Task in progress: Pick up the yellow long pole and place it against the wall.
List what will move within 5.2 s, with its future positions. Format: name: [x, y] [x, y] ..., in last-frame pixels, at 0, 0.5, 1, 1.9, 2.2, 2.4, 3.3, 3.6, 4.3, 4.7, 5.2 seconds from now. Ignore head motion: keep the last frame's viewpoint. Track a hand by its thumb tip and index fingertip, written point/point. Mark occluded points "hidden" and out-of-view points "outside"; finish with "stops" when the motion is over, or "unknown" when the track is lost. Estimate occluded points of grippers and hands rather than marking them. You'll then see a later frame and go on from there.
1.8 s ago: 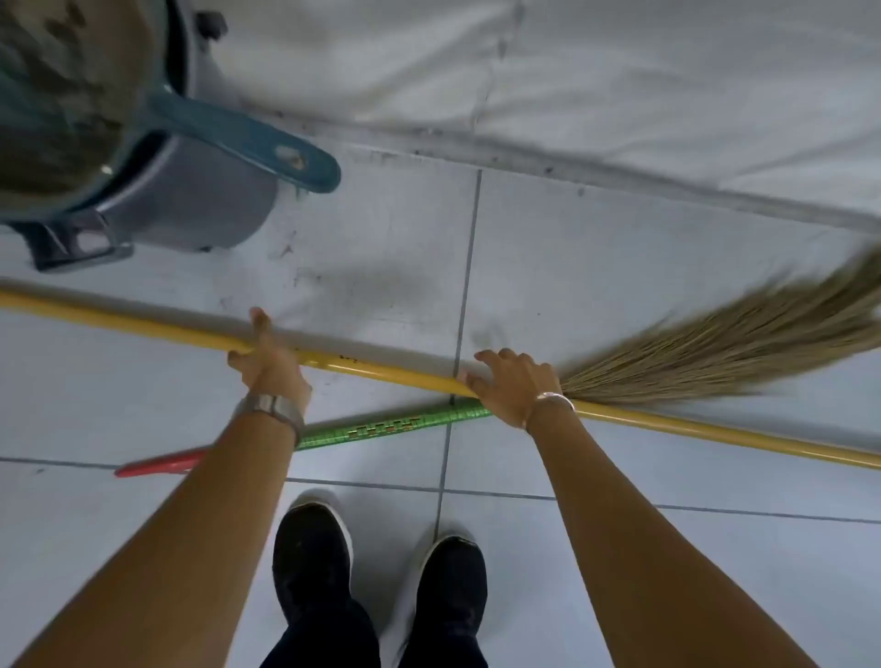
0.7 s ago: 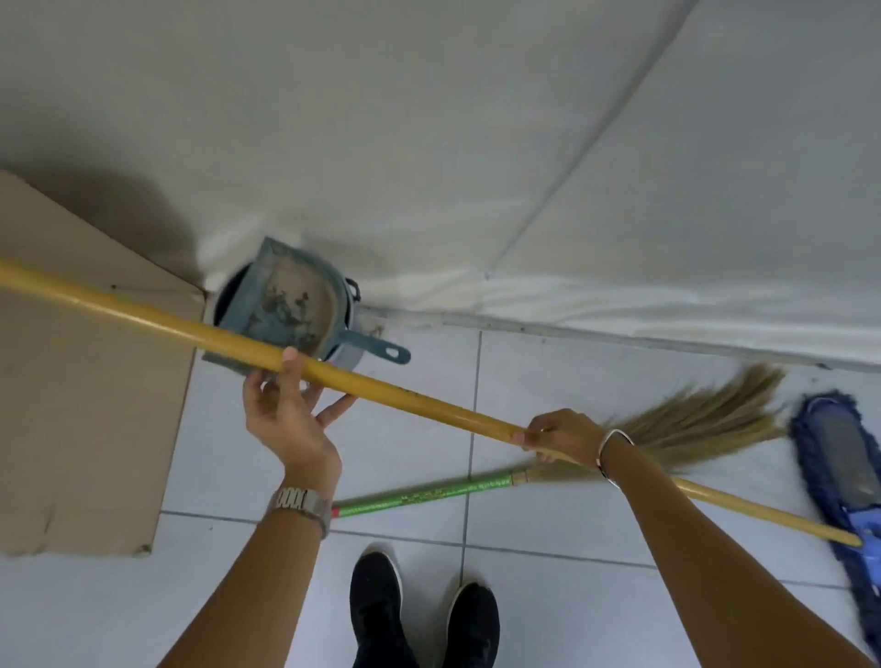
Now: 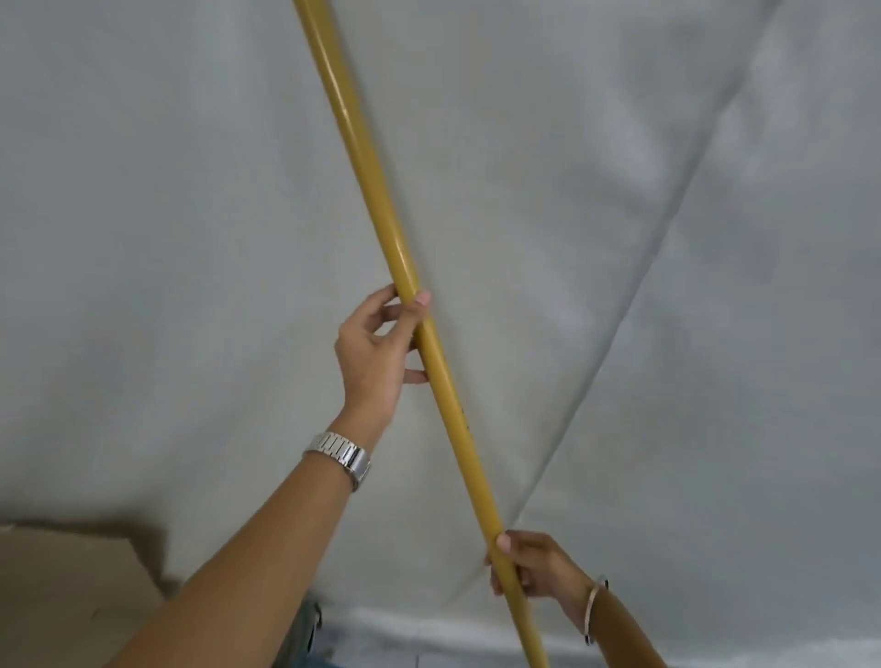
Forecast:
yellow-handled blue dust mop: [454, 413] hidden hidden hidden hidden outside outside outside outside stops
right hand: [493, 544]/[488, 568] [421, 517]/[413, 533] outside outside outside outside outside outside outside outside outside

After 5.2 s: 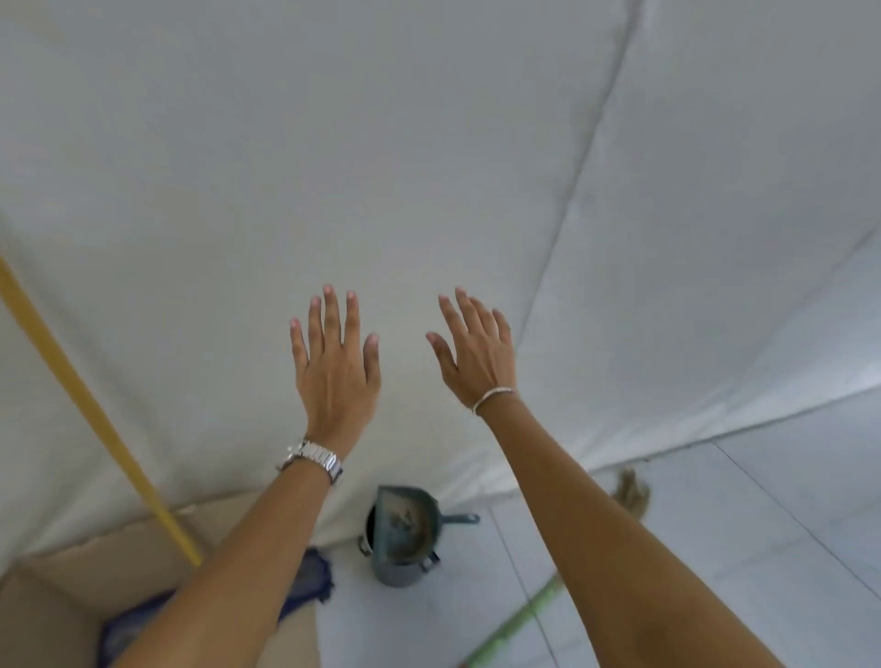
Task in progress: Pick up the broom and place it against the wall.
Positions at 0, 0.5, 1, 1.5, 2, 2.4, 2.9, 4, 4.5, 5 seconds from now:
straw broom with red and green handle: [544, 596] [544, 596] [544, 596] [544, 596] [537, 610] [528, 602] [498, 559] [492, 392] [265, 482] outside
left hand: [372, 333]/[347, 294] [532, 408]/[504, 376] [522, 482]/[497, 465] [503, 592]/[473, 591] [473, 640]/[472, 662] [459, 639]/[457, 644] [421, 554]/[412, 553] [457, 236]/[444, 206] [186, 233]/[122, 160] outside
right hand: [435, 332]/[446, 299] [586, 419]/[585, 389] [558, 461]/[556, 442] [540, 568]/[535, 554] [534, 613]/[532, 605] [527, 609]/[527, 599] [503, 572]/[500, 566] [455, 435]/[450, 423] [255, 540]/[252, 518] [14, 591]/[6, 559]

